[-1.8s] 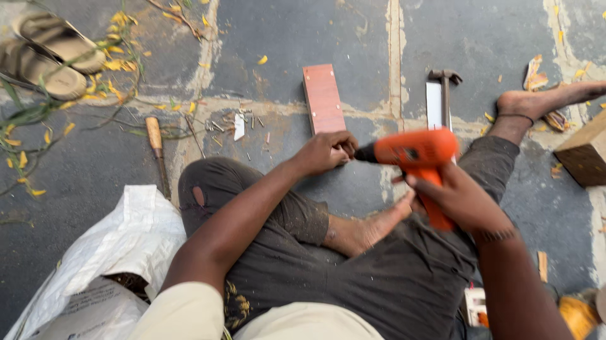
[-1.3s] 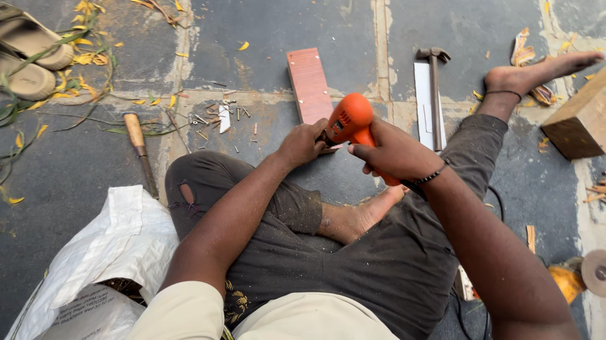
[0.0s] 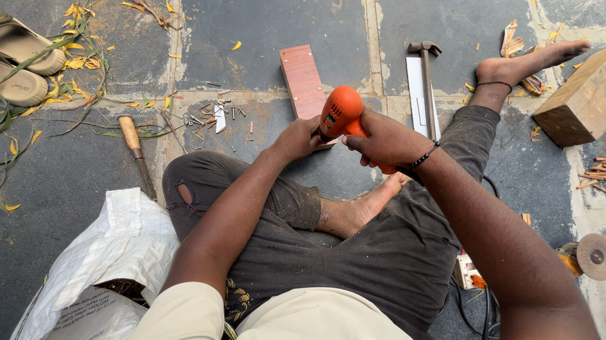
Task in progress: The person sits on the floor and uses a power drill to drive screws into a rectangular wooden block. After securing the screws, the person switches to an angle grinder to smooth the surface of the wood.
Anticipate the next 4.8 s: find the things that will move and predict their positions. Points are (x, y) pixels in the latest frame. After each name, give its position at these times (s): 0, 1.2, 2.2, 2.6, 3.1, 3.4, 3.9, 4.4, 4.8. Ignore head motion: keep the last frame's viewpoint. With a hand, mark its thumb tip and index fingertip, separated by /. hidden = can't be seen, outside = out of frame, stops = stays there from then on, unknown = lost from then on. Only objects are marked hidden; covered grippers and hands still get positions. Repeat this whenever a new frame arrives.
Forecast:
orange power drill: (345, 113) (341, 115) (359, 127) (393, 131) (473, 177) (474, 173) (466, 161) (468, 162) (464, 158)
rectangular wooden block with reddish laminate face: (305, 92) (305, 92) (305, 92) (360, 153) (370, 144) (341, 113) (343, 83) (347, 94) (347, 94)
left hand: (321, 133)/(326, 123) (343, 103)/(345, 102) (315, 133)/(315, 131) (321, 145)/(316, 145) (302, 141)/(304, 139) (298, 84)/(288, 68) (351, 141)/(357, 124) (265, 103)/(270, 99) (260, 133)/(262, 127)
right hand: (343, 139)/(349, 128) (345, 146)/(349, 137) (366, 154)/(360, 137) (395, 158)/(388, 146) (483, 193)/(460, 172) (483, 192)/(460, 170) (476, 178)/(452, 159) (478, 181)/(455, 167) (474, 175)/(450, 160)

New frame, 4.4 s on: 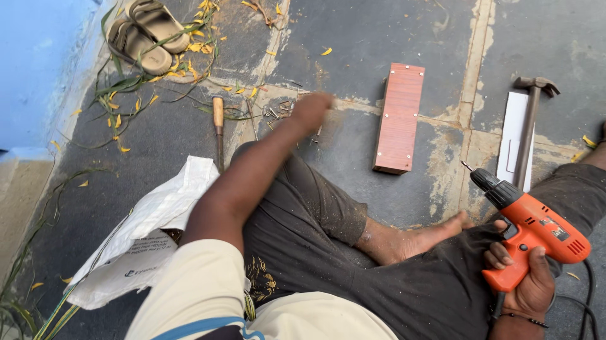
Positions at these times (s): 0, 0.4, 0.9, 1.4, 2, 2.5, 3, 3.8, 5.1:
orange power drill: (533, 225) (529, 219) (519, 220) (501, 220) (469, 215) (460, 205) (417, 152) (397, 142) (402, 147)
small metal screw: hidden hidden hidden (360, 156) (390, 175) (377, 176) hidden hidden hidden
left hand: (325, 111)/(331, 108) (313, 138)/(317, 133) (311, 134)/(313, 135) (358, 151)/(362, 152) (383, 173)/(385, 171) (374, 173)/(373, 172) (372, 163)/(384, 149) (371, 162)/(378, 142) (410, 127)/(410, 134)
right hand: (541, 251)/(516, 227) (536, 242)/(511, 217) (522, 237)/(502, 211) (504, 242)/(473, 225) (475, 241)/(450, 228) (458, 230)/(446, 218) (403, 181)/(412, 161) (388, 168)/(400, 149) (392, 177)/(398, 167)

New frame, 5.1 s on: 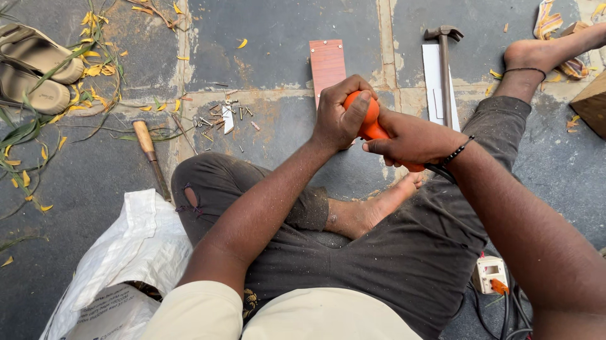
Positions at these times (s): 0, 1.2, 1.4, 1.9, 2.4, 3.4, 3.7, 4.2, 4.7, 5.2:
orange power drill: (365, 115) (370, 98) (349, 173) (496, 269) outside outside stops
rectangular wooden block with reddish laminate face: (329, 74) (329, 74) (400, 146) (428, 142) (410, 138) (370, 115) (361, 110) stops
orange drill plug: hidden (515, 289) (515, 289) (515, 289) (515, 289) (517, 304) (489, 265) stops
orange grinder plug: (557, 247) (557, 247) (557, 247) (557, 247) (557, 247) (557, 247) (565, 251) (525, 285) (516, 283) (517, 278)
white power socket box: (490, 274) (490, 274) (490, 274) (490, 274) (490, 274) (490, 274) (490, 274) (490, 274) (508, 271) (523, 268)
left hand: (367, 94)/(369, 100) (312, 109)/(335, 110) (326, 125)/(348, 109) (402, 171)/(419, 123) (367, 157)/(387, 113) (337, 141)/(342, 96) (331, 135)/(334, 95) (331, 133)/(333, 93) (333, 136)/(338, 90) (338, 135)/(338, 90)
right hand: (363, 146)/(365, 135) (373, 141)/(375, 113) (371, 196)/(367, 144) (489, 302)/(530, 278) outside (522, 306)/(534, 310) (554, 250)/(580, 255) (534, 290)/(535, 286) (517, 289)/(524, 290) (522, 270)/(528, 272)

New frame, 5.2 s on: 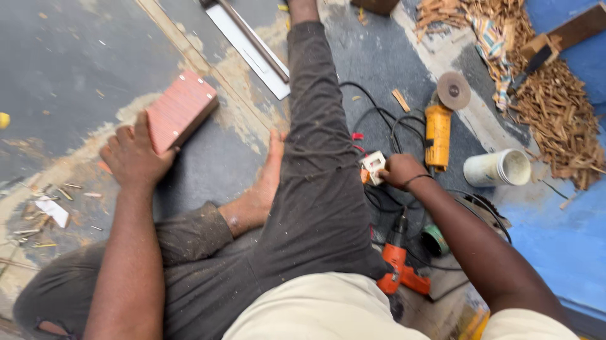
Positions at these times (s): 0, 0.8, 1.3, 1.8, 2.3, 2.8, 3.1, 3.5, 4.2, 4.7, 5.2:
rectangular wooden block with reddish laminate face: (172, 117) (127, 135) (127, 121) (93, 128) (131, 125) (115, 140) (98, 146) (98, 146) (98, 146) (102, 141) (81, 120)
yellow angle grinder: (438, 132) (438, 132) (421, 91) (402, 45) (271, 115) (262, 128) (266, 121) (257, 117) (254, 129) (249, 123) (249, 114)
orange grinder plug: (383, 173) (368, 186) (368, 186) (368, 186) (368, 186) (368, 186) (368, 186) hidden hidden hidden hidden
white power socket box: (374, 166) (320, 195) (320, 195) (320, 195) (320, 195) (320, 195) (320, 195) hidden hidden hidden hidden
left hand: (176, 151)/(140, 109) (122, 141)/(118, 145) (163, 152)/(101, 122) (116, 168)/(57, 122) (140, 168)/(98, 115) (117, 179)/(83, 128) (228, 179)/(205, 159) (247, 195)/(225, 176) (246, 216)/(224, 192) (99, 196)/(48, 176) (106, 171)/(53, 140)
right hand: (384, 164)/(389, 163) outside outside (371, 78)/(354, 57) (255, 117)/(238, 111) (237, 134)/(221, 125) (244, 134)/(224, 122) (228, 136)/(212, 128) (224, 144)/(214, 139) (209, 142)/(208, 137) (210, 129)/(209, 127)

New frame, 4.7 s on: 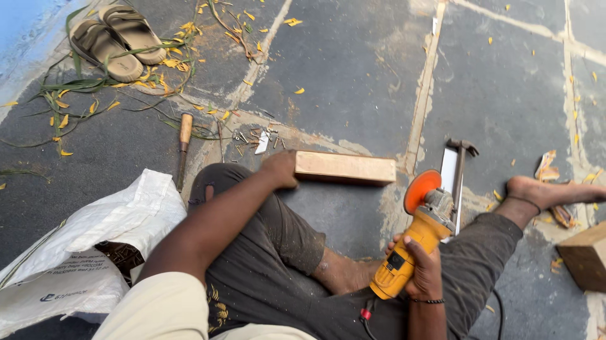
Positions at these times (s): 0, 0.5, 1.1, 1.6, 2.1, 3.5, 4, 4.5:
rectangular wooden block with reddish laminate face: (343, 168) (355, 154) (335, 159) (377, 173) (379, 167) (385, 170) (384, 172) (380, 173)
yellow angle grinder: (414, 246) (419, 241) (427, 253) (421, 252) (408, 232) (399, 221) (409, 232) (449, 216)
left hand: (299, 186)/(294, 152) (322, 181)/(328, 146) (309, 166)/(318, 129) (335, 201)/(335, 163) (343, 202)/(341, 164) (342, 204)/(345, 167) stops
right hand: (407, 239)/(404, 233) (412, 231)/(409, 228) (426, 248)/(419, 245) (414, 240)/(411, 238) (384, 225)/(392, 219) (377, 212)/(386, 208) (386, 223)/(394, 220) (428, 204)/(434, 205)

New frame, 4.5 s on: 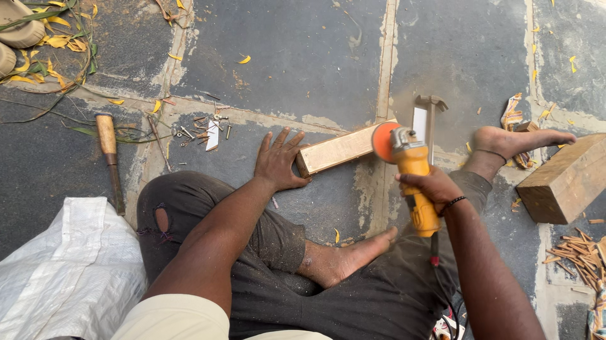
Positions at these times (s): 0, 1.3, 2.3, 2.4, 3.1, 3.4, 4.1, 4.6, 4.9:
yellow angle grinder: (415, 178) (371, 190) (357, 199) (368, 199) (395, 183) (374, 191) (397, 179) (354, 201) (392, 192)
right hand: (398, 178)/(404, 175) (352, 196)/(360, 187) (342, 210)/(350, 199) (352, 207)/(358, 197) (378, 190)/(384, 185) (360, 199)/(366, 192) (379, 185)/(385, 181) (339, 213)/(347, 201) (375, 196)/(380, 193)

